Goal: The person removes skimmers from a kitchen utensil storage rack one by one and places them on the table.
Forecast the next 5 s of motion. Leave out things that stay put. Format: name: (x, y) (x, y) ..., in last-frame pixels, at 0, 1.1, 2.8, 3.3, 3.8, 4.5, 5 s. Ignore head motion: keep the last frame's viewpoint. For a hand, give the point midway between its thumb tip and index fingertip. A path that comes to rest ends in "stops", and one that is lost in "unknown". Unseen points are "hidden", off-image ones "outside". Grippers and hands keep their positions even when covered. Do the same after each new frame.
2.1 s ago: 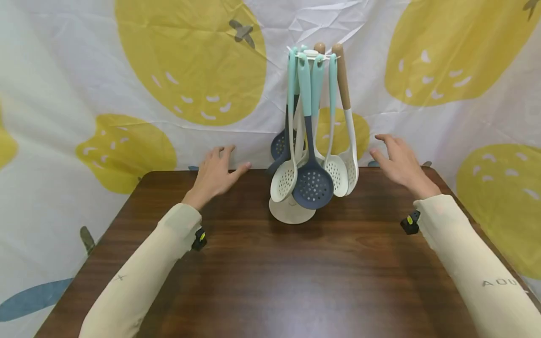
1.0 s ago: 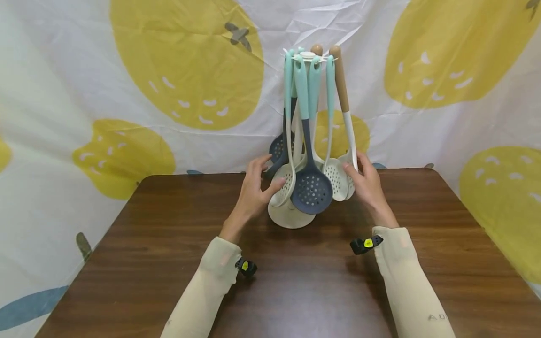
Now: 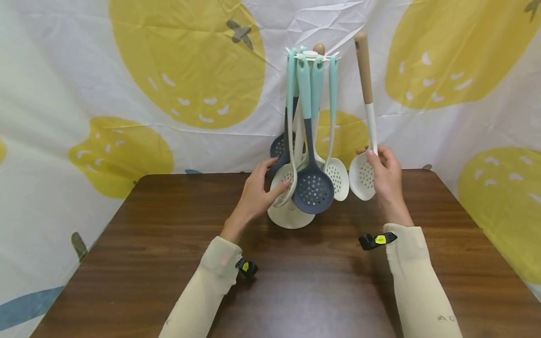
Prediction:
white skimmer with wooden handle: (371, 122) (395, 145) hidden hidden (445, 217) stops
right hand: (355, 151) (378, 167) unknown

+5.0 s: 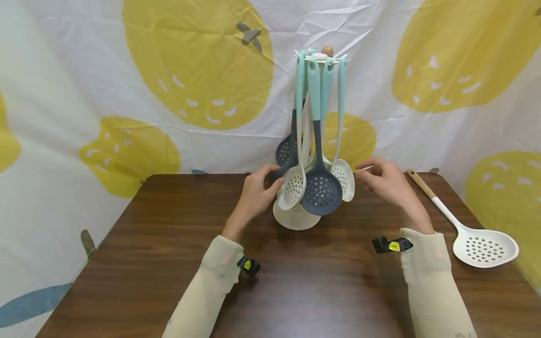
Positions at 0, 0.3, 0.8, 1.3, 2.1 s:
dark gray skimmer with mint handle: (293, 129) (292, 128) (288, 125) (277, 116) (257, 117)
left hand: (278, 175) (275, 176) (271, 173) (267, 170) (258, 167)

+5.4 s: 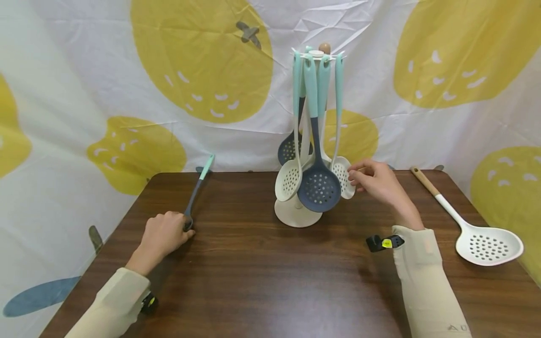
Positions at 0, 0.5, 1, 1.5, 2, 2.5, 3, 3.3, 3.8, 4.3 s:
dark gray skimmer with mint handle: (194, 195) (197, 198) (196, 199) (185, 205) (177, 205) stops
left hand: (191, 228) (194, 226) (193, 225) (185, 228) (179, 229) (188, 228) (221, 204) (247, 190) (277, 169) (286, 164)
right hand: (340, 171) (339, 171) (339, 172) (339, 171) (339, 171) (339, 170) (338, 165) (335, 160) (326, 157) (328, 158)

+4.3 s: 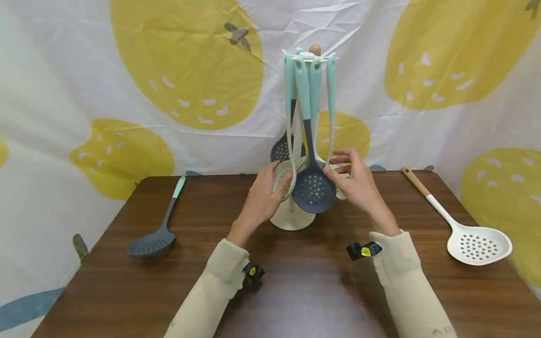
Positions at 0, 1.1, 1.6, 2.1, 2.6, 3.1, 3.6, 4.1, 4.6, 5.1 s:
cream skimmer with mint handle: (332, 129) (333, 130) (343, 130) (378, 119) (410, 148) (420, 197) (415, 211) (409, 205) stops
right hand: (320, 160) (321, 159) (329, 158) (353, 151) (383, 169) (401, 205) (398, 222) (393, 214) stops

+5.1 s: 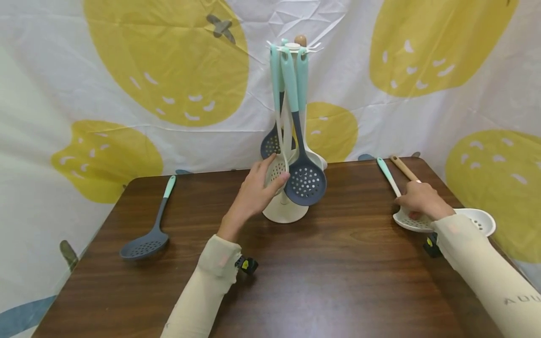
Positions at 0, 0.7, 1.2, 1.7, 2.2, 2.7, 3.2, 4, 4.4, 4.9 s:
cream skimmer with mint handle: (278, 125) (279, 125) (278, 125) (276, 124) (260, 118) (247, 130) (237, 148) (225, 197) (223, 201) (221, 204)
left hand: (277, 163) (277, 164) (273, 164) (273, 168) (263, 164) (261, 169) (247, 185) (220, 225) (219, 229) (218, 230)
right hand: (386, 199) (343, 166) (325, 163) (319, 169) (323, 166) (320, 169) (318, 171) stops

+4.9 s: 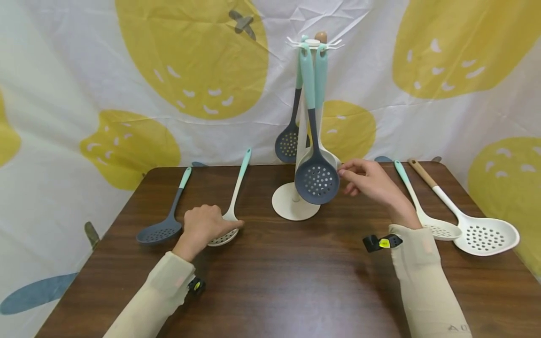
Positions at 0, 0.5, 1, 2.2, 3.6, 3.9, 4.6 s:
cream skimmer with mint handle: (234, 198) (233, 199) (229, 198) (216, 196) (211, 204) stops
left hand: (230, 223) (228, 223) (225, 221) (213, 218) (210, 220) (215, 202) (259, 184)
right hand: (330, 172) (330, 172) (330, 172) (329, 174) (330, 171) (328, 164) (309, 162)

